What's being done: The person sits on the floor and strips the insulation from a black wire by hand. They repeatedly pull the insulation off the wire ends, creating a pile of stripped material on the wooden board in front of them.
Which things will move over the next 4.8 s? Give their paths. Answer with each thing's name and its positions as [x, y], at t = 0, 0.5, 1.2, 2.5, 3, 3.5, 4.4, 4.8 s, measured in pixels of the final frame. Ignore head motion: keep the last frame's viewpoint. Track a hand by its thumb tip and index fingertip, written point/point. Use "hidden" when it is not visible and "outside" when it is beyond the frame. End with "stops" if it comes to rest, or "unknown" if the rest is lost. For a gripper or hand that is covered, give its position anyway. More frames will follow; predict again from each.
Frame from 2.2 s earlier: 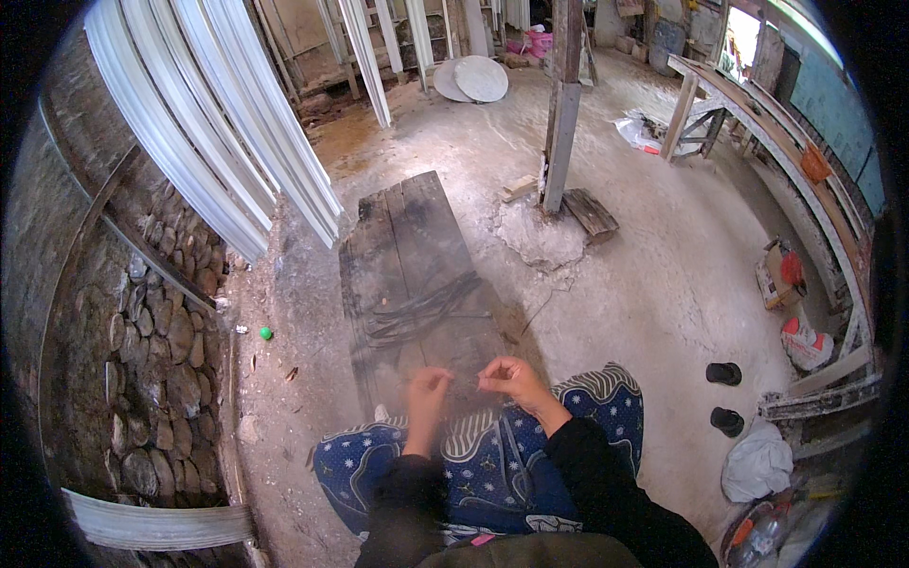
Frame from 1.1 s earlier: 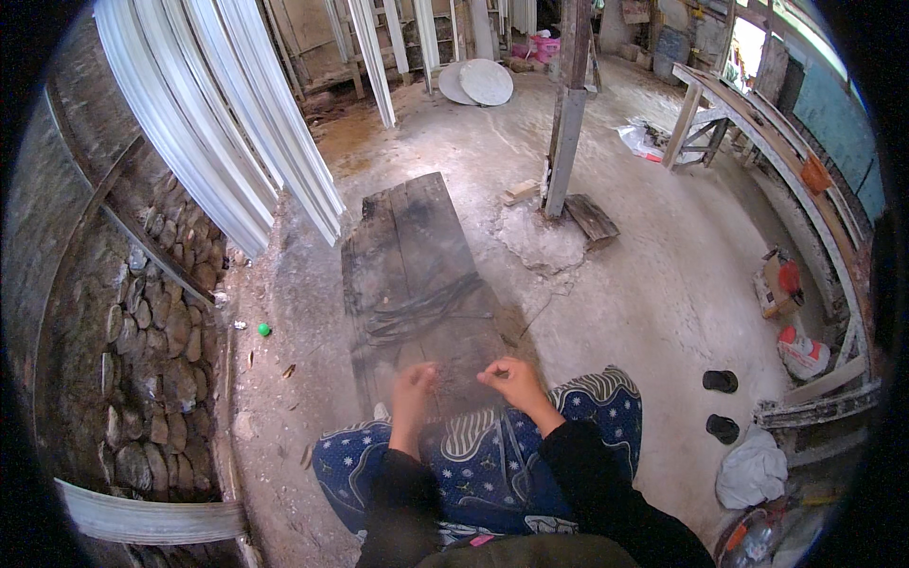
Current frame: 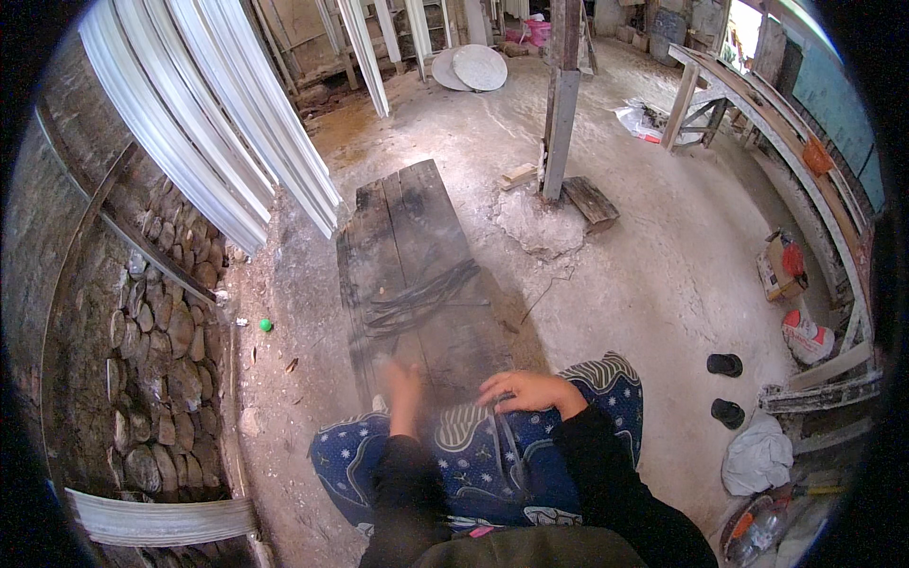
thin black wire strip: [500, 426] [486, 392] [485, 414] [614, 266] [495, 371] [471, 376] [487, 343] [463, 335]
small bunch of black wire strips: [508, 452] [482, 427] [475, 435] [440, 489] hidden hidden hidden hidden
left hand: [411, 362]/[399, 357] [469, 387]/[474, 383] [486, 440]/[487, 402] [410, 497]/[418, 486] [413, 496]/[403, 454] [464, 388]/[464, 364] [414, 368]/[417, 364] [441, 372]/[439, 373]
right hand: [498, 411]/[481, 404] [487, 380]/[488, 376] [496, 403]/[491, 400] [628, 292]/[630, 291] [495, 364]/[495, 361] [475, 376]/[472, 378] [562, 329]/[553, 327] [496, 353]/[491, 348]

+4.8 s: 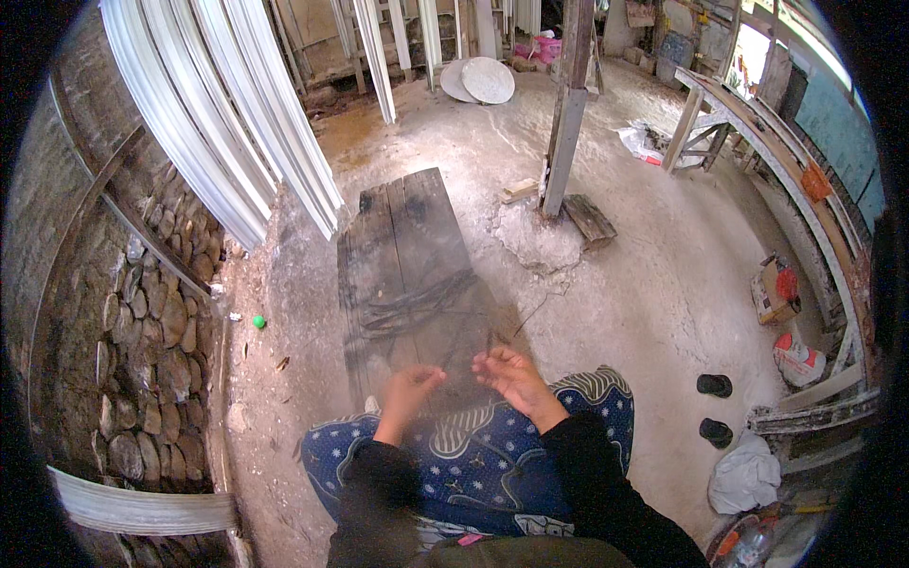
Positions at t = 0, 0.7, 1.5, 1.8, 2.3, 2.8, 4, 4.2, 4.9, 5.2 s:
thin black wire strip: [463, 341] [457, 379] [451, 379] [449, 380] [447, 372] [451, 373] stops
left hand: [438, 376]/[436, 377] [451, 374]/[450, 373] [444, 370]/[446, 375] [446, 372]/[447, 376] [450, 377]/[446, 380] stops
right hand: [495, 360]/[490, 354] [462, 381]/[463, 380] [462, 386]/[458, 377] [461, 389]/[458, 382] [468, 376]/[463, 370] [464, 380]/[462, 382] [464, 391]/[458, 382] [463, 385]/[461, 378] stops

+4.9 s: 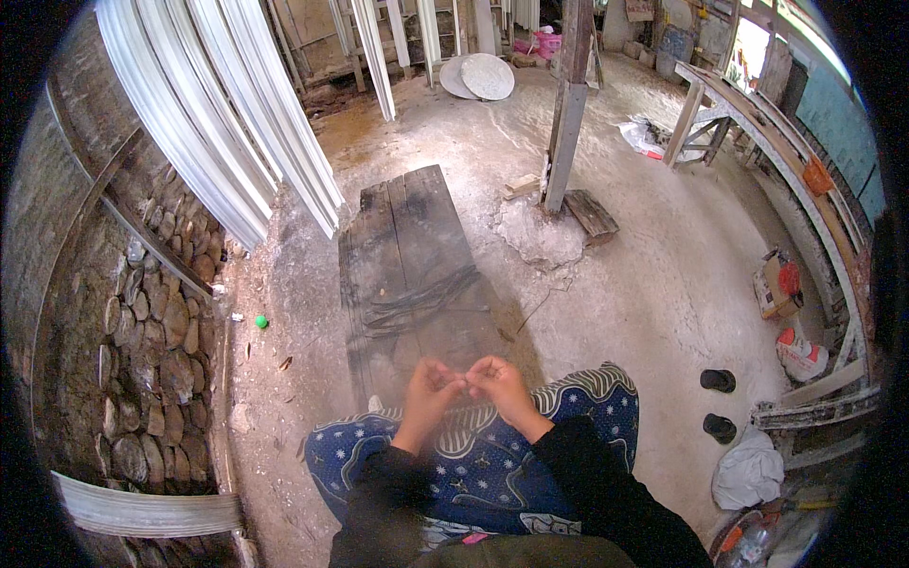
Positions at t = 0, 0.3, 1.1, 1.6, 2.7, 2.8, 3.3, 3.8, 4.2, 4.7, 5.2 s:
left hand: [461, 381]/[443, 369] [455, 379]/[437, 363] [463, 378]/[449, 363] [465, 380]/[465, 376] [450, 370]/[448, 370] [452, 371]/[452, 370] [448, 369]/[450, 368] [459, 382]/[462, 382] [461, 377]/[462, 372] [473, 389]/[472, 366] [449, 375]/[449, 364]
right hand: [472, 373]/[471, 374] [469, 378]/[468, 371] [469, 379]/[470, 376] [477, 379]/[475, 376] [464, 378]/[468, 369] [467, 381]/[475, 373] [469, 390]/[477, 381] [466, 384]/[477, 379] [476, 379]/[481, 374] [489, 364]/[486, 352] [490, 361]/[483, 355]

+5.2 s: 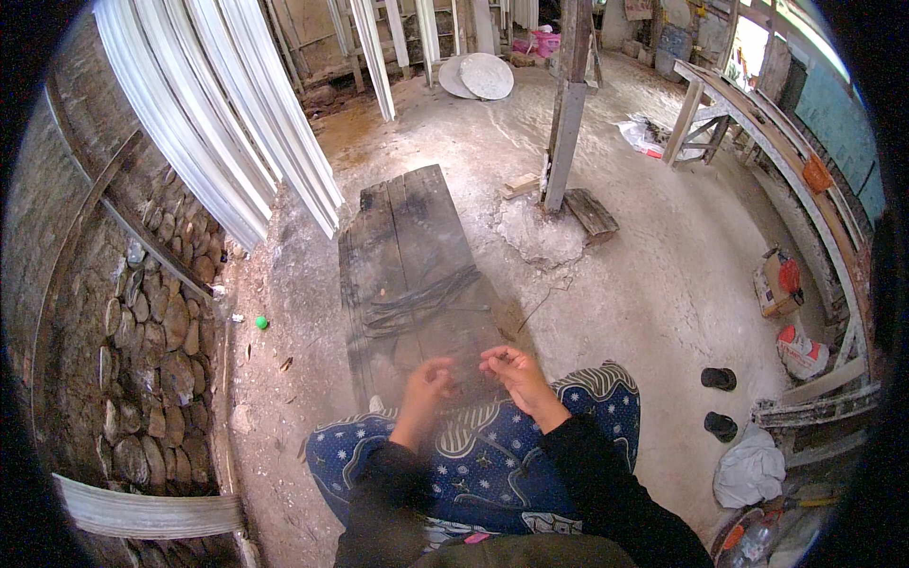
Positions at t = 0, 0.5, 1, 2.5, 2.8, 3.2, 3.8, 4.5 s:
thin black wire strip: [469, 368] [471, 373] [468, 367] [450, 374] [449, 375] [483, 377] [450, 378] [484, 384]
left hand: [450, 375]/[450, 363] [458, 378]/[446, 357] [445, 371]/[444, 368] [430, 368]/[428, 367] [438, 371]/[430, 365] [483, 414]/[484, 386] [434, 367]/[428, 367] [481, 419]/[480, 406]
right hand: [491, 360]/[484, 354] [486, 376]/[483, 363] [490, 365]/[491, 362] [482, 387]/[479, 387] [487, 393]/[481, 388] [485, 374]/[490, 370] [478, 392]/[471, 391] [481, 374]/[483, 369]

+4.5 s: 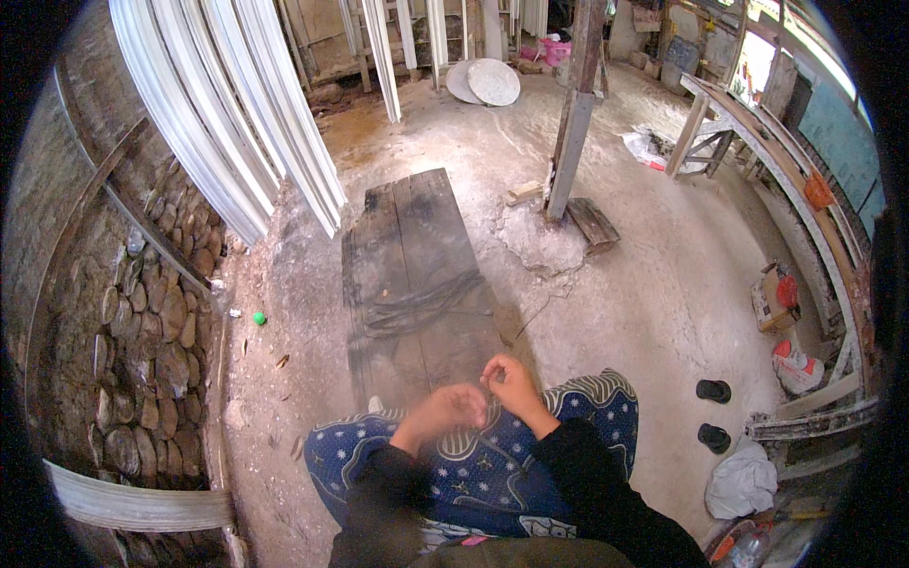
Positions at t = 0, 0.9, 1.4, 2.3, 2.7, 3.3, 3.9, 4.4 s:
thin black wire strip: [486, 388] [473, 378] [469, 370] [489, 387] [468, 366] [461, 387] [482, 372] [457, 385]
left hand: [482, 422]/[482, 409] [468, 390]/[460, 372] [456, 383]/[448, 380] [490, 421]/[489, 424] [449, 369]/[442, 369] [453, 376]/[451, 375] [473, 390]/[466, 390] [449, 374]/[446, 372]
right hand: [482, 378]/[484, 373] [486, 382]/[489, 380] [487, 369]/[486, 366] [487, 374]/[489, 367] [490, 372]/[491, 366] [471, 411]/[472, 406] [495, 360]/[494, 354] [482, 406]/[479, 401]

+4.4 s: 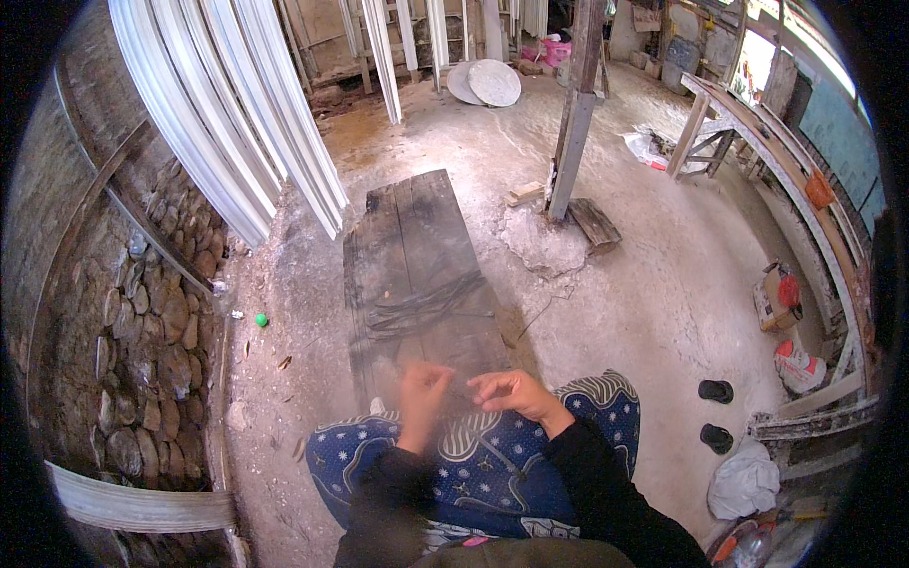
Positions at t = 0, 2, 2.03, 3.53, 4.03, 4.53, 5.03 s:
thin black wire strip: hidden [494, 458] [494, 458] [490, 346] [480, 361] [473, 374] [473, 377]
left hand: [451, 375]/[447, 373] [409, 369]/[396, 360] [408, 367]/[392, 357] [425, 368]/[421, 366] [461, 377]/[461, 376] [468, 381]/[467, 379] [467, 380]/[469, 381]
right hand: [484, 407]/[480, 402] [473, 438]/[476, 431] [472, 440]/[476, 433] [553, 337]/[537, 328] [496, 368]/[494, 367] [478, 380]/[478, 377] [475, 380]/[479, 377]

